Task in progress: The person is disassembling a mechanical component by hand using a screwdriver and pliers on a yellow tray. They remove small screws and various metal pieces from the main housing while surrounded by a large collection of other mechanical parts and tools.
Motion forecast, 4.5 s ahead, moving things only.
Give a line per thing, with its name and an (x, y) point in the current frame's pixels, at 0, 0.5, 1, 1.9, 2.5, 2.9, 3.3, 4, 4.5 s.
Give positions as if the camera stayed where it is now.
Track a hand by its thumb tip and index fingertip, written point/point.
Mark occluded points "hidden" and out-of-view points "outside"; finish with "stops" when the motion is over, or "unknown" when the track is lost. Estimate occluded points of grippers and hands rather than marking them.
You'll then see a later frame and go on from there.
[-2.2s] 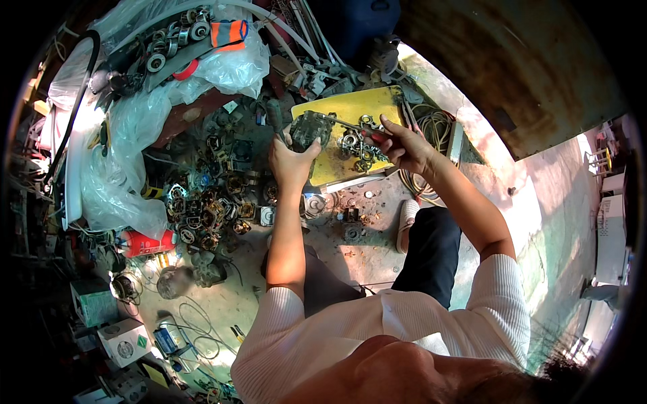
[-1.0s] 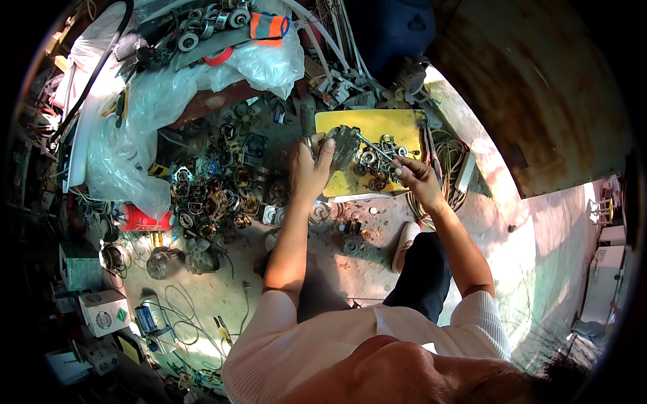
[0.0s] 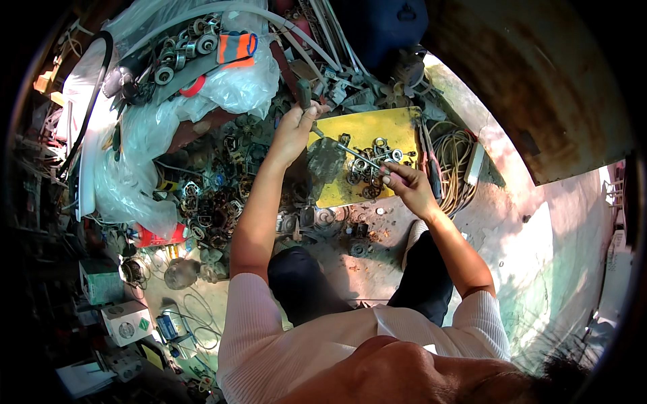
red-handled screwdriver: (373, 165) (375, 166) (372, 166) (367, 160) (366, 161) (368, 160) (368, 161) (365, 159) (361, 155)
left hand: (316, 106)/(322, 109) (318, 111)/(321, 118) (309, 112)/(317, 122) (302, 110)/(312, 119) (300, 110)/(309, 118) (301, 110)/(309, 118) (302, 111)/(311, 119) (299, 110)/(308, 119) (293, 110)/(305, 117)
right hand: (385, 181)/(382, 165) (384, 181)/(382, 165) (390, 167)/(377, 170) (374, 175)/(376, 162) (383, 158)/(371, 174) (386, 156)/(374, 165) (376, 177)/(374, 155) (369, 167)/(368, 154) (375, 155)/(362, 159)

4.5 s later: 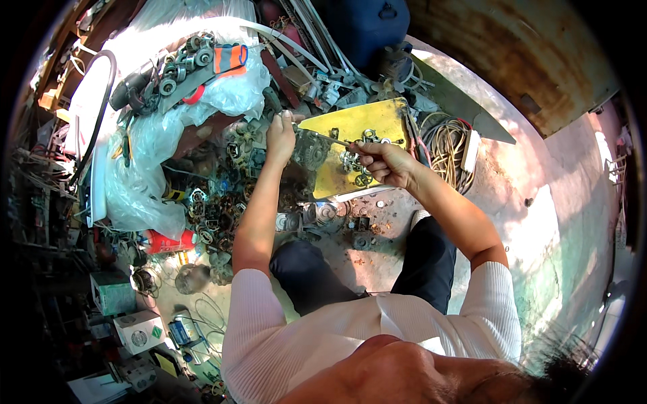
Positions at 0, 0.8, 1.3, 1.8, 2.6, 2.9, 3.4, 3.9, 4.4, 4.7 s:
right hand: (361, 144)/(350, 149) (356, 154)/(349, 144) (361, 145)/(351, 150) (363, 137)/(349, 142) (354, 153)/(350, 152) (357, 151)/(351, 141) (363, 163)/(349, 145) (356, 158)/(353, 145) (358, 148)/(347, 154) (359, 159)/(351, 144)

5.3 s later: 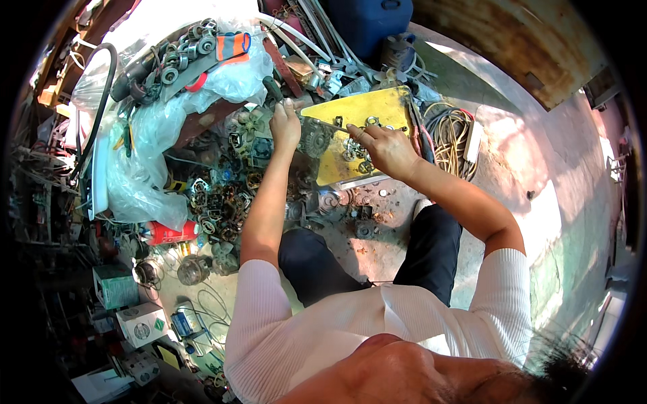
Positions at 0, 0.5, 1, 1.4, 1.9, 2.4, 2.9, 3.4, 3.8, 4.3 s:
red-handled screwdriver: (350, 132) (355, 136) (355, 138) (355, 134) (361, 139) stops
left hand: (288, 100)/(294, 106) (294, 98)/(300, 106) (297, 99)/(298, 108) stops
right hand: (370, 147)/(357, 134) (362, 141)/(356, 129) (366, 136)/(353, 141) (371, 149)/(360, 130) (369, 147)/(360, 141) (379, 134)/(367, 139) (376, 150)/(368, 133) (374, 140)/(363, 145) (368, 154)/(365, 133) (370, 142)/(364, 146)

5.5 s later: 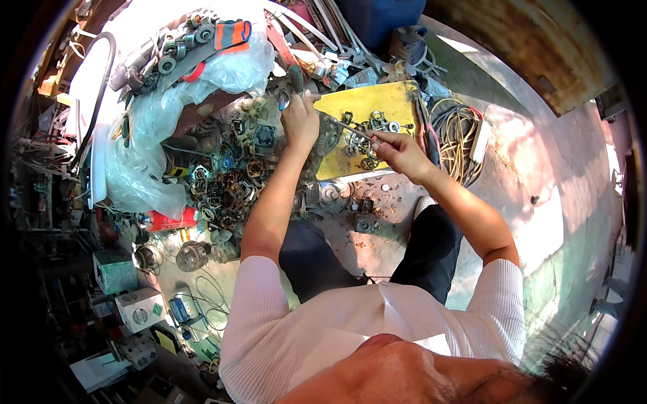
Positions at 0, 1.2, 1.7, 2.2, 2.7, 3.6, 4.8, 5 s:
right hand: (373, 146)/(363, 134) (370, 151)/(363, 133) (374, 141)/(365, 145) (384, 132)/(371, 140) (375, 151)/(367, 133) (383, 137)/(370, 140) (375, 152)/(370, 140) (381, 153)/(376, 133)

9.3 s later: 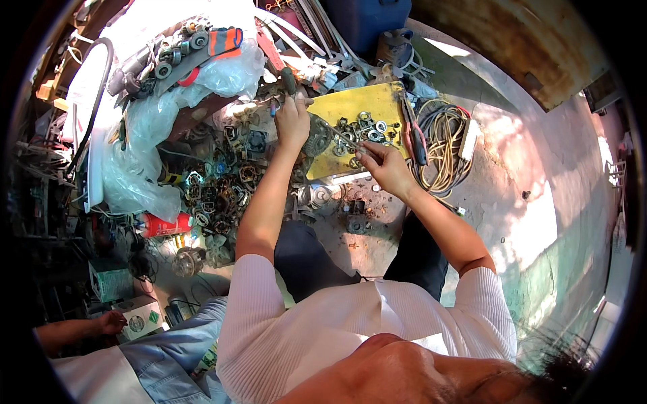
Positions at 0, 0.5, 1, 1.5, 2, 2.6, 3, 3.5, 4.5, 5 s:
dark metal mechanical housing with shaft: (316, 134) (317, 135) (317, 135) (317, 136) (317, 134) (319, 136) (316, 136) (319, 137) (315, 139) (323, 147)
red-handled screwdriver: (359, 149) (360, 151) (358, 147) (359, 149) (358, 144) (361, 146) (361, 152) (361, 149) (343, 139) (345, 141)
left hand: (299, 93)/(305, 104) (302, 94)/(306, 103) (301, 95)/(303, 102) (301, 95)/(307, 104) (300, 94)/(304, 103) (306, 96)/(307, 106) (300, 95)/(307, 105) (304, 95)/(307, 105) (298, 99)/(306, 104) (307, 109)/(313, 112)
right hand: (358, 152)/(354, 147) (373, 146)/(360, 149) (364, 153)/(361, 140) (366, 147)/(361, 151) (366, 150)/(361, 139) (365, 154)/(360, 144) (373, 144)/(359, 145) (366, 156)/(363, 144) (328, 139)/(336, 144) (328, 151)/(337, 143)

